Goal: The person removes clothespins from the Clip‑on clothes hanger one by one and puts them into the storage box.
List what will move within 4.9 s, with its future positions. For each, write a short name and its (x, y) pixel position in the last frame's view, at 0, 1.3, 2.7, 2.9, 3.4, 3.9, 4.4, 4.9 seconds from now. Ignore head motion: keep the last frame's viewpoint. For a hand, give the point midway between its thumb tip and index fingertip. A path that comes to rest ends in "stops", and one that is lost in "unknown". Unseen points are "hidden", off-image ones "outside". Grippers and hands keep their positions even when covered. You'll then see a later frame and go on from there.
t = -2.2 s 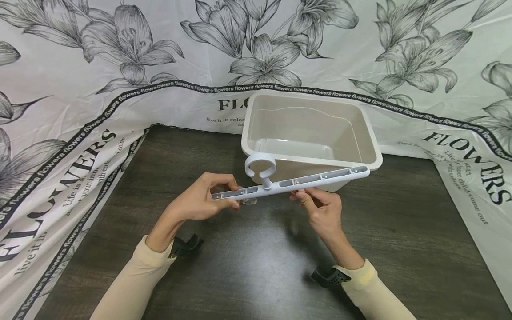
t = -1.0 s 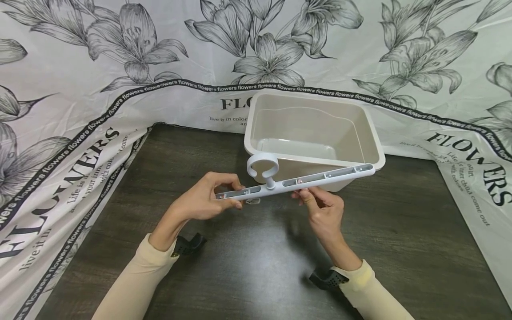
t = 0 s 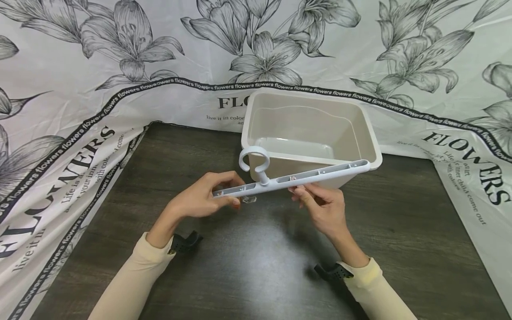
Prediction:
pale blue clip hanger: (265, 185) (265, 189) (263, 181) (257, 179) (252, 179) (255, 182) (256, 185) (256, 188)
pink clothespin: (294, 189) (296, 195) (319, 186) (330, 182) (357, 175) (369, 147) (355, 132) (356, 121)
left hand: (240, 199) (240, 202) (236, 192) (231, 189) (224, 189) (226, 191) stops
right hand: (295, 188) (294, 191) (318, 189) (329, 186) (355, 174) (368, 149) (353, 133) (352, 120)

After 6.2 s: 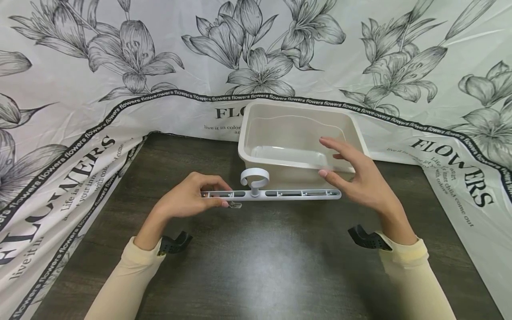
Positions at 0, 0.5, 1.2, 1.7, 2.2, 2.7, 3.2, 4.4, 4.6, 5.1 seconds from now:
pale blue clip hanger: (255, 194) (258, 197) (265, 204) (272, 210) (274, 209) (289, 204) (305, 198) (312, 196) stops
orange clothespin: hidden hidden hidden hidden hidden (248, 206) (258, 199) (262, 195) stops
left hand: (227, 201) (229, 203) (236, 208) (243, 213) (238, 208) (233, 196) (234, 186) (232, 190) stops
right hand: (321, 158) (314, 179) (298, 200) (289, 210) (288, 215) (304, 211) (319, 205) (323, 202) stops

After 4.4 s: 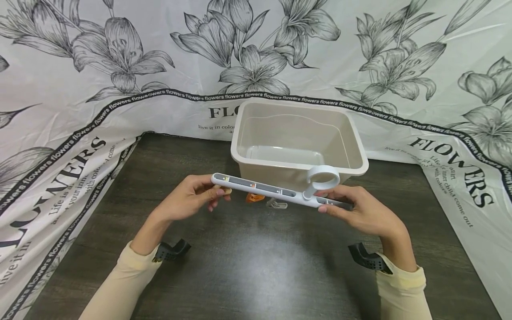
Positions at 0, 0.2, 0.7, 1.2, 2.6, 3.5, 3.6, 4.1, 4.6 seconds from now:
pale blue clip hanger: (306, 198) (308, 199) (307, 200) (308, 200) (321, 196) (317, 200) (318, 200) (323, 199) (323, 199)
yellow clothespin: (226, 189) (225, 189) (223, 190) (226, 190) (220, 173) (236, 137) (238, 135) (247, 125) (259, 122)
orange clothespin: (255, 197) (256, 198) (256, 199) (257, 197) (269, 196) (266, 200) (266, 201) (270, 197) (270, 197)
left hand: (224, 192) (223, 191) (221, 193) (223, 190) (222, 175) (233, 140) (236, 137) (250, 129) (262, 125)
right hand: (317, 204) (317, 206) (318, 207) (318, 207) (332, 204) (328, 207) (329, 207) (334, 205) (334, 204)

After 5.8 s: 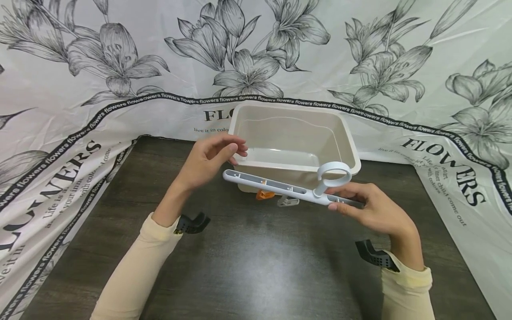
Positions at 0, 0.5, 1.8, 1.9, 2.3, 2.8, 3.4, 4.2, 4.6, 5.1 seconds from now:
orange clothespin: (265, 195) (264, 195) (259, 195) (258, 194) (258, 193) (257, 193) (254, 193) (251, 195) (249, 198) (248, 199)
left hand: (237, 146) (236, 167) (259, 198) (258, 197) (258, 195) (256, 192) (253, 191) (251, 190) stops

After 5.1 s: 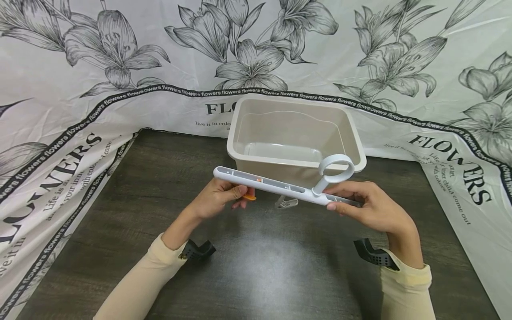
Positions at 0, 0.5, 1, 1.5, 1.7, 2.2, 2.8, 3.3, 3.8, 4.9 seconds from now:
pale blue clip hanger: (317, 196) (317, 195) (314, 193) (317, 194) (320, 193) (326, 189) (331, 191) (327, 192) stops
orange clothespin: (250, 196) (255, 187) (250, 183) (252, 188) (242, 182) (248, 186) (237, 149) (244, 130) (254, 119) hidden
left hand: (250, 190) (252, 183) (250, 181) (250, 183) (243, 179) (248, 187) (236, 152) (243, 136) (253, 125) (252, 116)
right hand: (327, 205) (327, 203) (324, 203) (328, 202) (330, 201) (337, 198) (342, 198) (338, 199) stops

